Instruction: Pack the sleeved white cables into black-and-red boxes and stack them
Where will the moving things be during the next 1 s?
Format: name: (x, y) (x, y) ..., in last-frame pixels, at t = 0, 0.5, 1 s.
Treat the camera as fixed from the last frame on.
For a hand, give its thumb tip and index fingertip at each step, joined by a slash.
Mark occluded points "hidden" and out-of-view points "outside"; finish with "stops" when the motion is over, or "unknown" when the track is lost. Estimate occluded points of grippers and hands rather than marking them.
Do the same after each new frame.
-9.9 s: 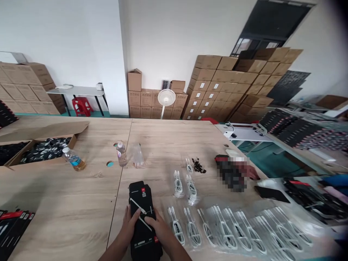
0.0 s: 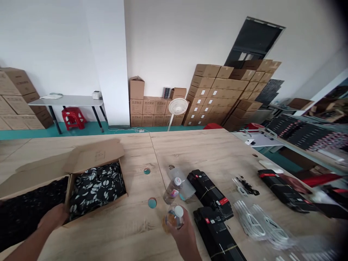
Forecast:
bottle of amber drink with blue label: (173, 219) (188, 197) (190, 191)
cardboard tray of black clips: hidden (80, 197) (94, 197)
cardboard tray of black-and-white pieces: hidden (135, 190) (146, 190)
right hand: (169, 220)/(175, 206) (186, 196)/(191, 188) (189, 191)/(193, 181)

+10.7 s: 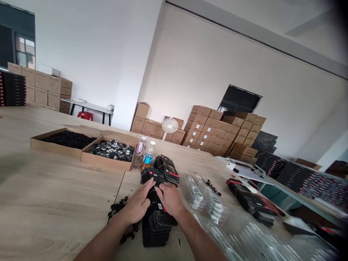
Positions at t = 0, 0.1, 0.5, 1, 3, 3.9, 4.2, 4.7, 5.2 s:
stack of flat black-and-red boxes: (158, 207) (157, 205) (158, 210) (161, 215) (183, 196) stops
single black-and-red window box: hidden hidden hidden hidden (177, 173) (140, 166) (144, 167) (142, 165) (165, 174)
left hand: (146, 199)/(154, 178) (147, 199)/(154, 177) (157, 196)/(160, 188) (158, 198)/(160, 187) (165, 202)/(163, 188) (135, 191)/(136, 190) (137, 191)/(140, 190) (140, 190)/(141, 188) (153, 200)/(155, 206)
right hand: (157, 185)/(158, 191) (156, 186)/(159, 195) (169, 254)/outside outside (188, 184)/(181, 187) (146, 214)/(139, 213) (146, 222)/(139, 222) (145, 215)/(141, 218) (151, 200)/(148, 204)

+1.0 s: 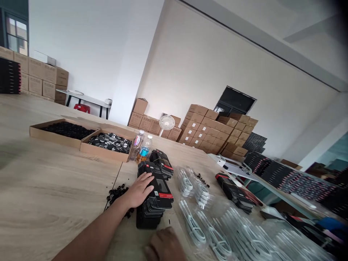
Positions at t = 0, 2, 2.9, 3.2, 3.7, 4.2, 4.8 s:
stack of flat black-and-red boxes: (154, 195) (173, 179) stops
single black-and-red window box: hidden (170, 164) (137, 157) (140, 157) (139, 156) (159, 165) (147, 163)
left hand: (152, 185)/(154, 177) (158, 188)/(156, 177) (131, 178)/(132, 177) (133, 178)/(136, 177) (135, 177)/(136, 176) (147, 185)/(149, 191) (146, 180)/(149, 181)
right hand: (145, 240)/(149, 244) (179, 173)/(173, 176) (140, 199)/(134, 198) (140, 205)/(134, 205) (139, 199)/(136, 202) (145, 187)/(143, 190) (151, 178)/(156, 175)

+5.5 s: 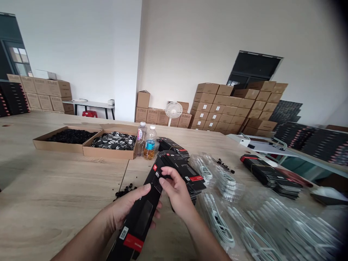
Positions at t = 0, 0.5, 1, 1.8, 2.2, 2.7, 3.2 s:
single black-and-red window box: (140, 214) (139, 212) (147, 204) (143, 197) (147, 198) (149, 197) (154, 200)
left hand: (149, 182)/(161, 197) (152, 187)/(159, 199) (144, 180)/(167, 210) (144, 172)/(144, 178) (147, 173)/(139, 163) (148, 172)/(148, 174) (152, 180)/(153, 175)
right hand: (162, 177)/(163, 170) (166, 176)/(166, 184) (170, 183)/(159, 187) (149, 186)/(142, 190) (155, 180)/(152, 176) (155, 185)/(154, 175) (163, 175)/(160, 186)

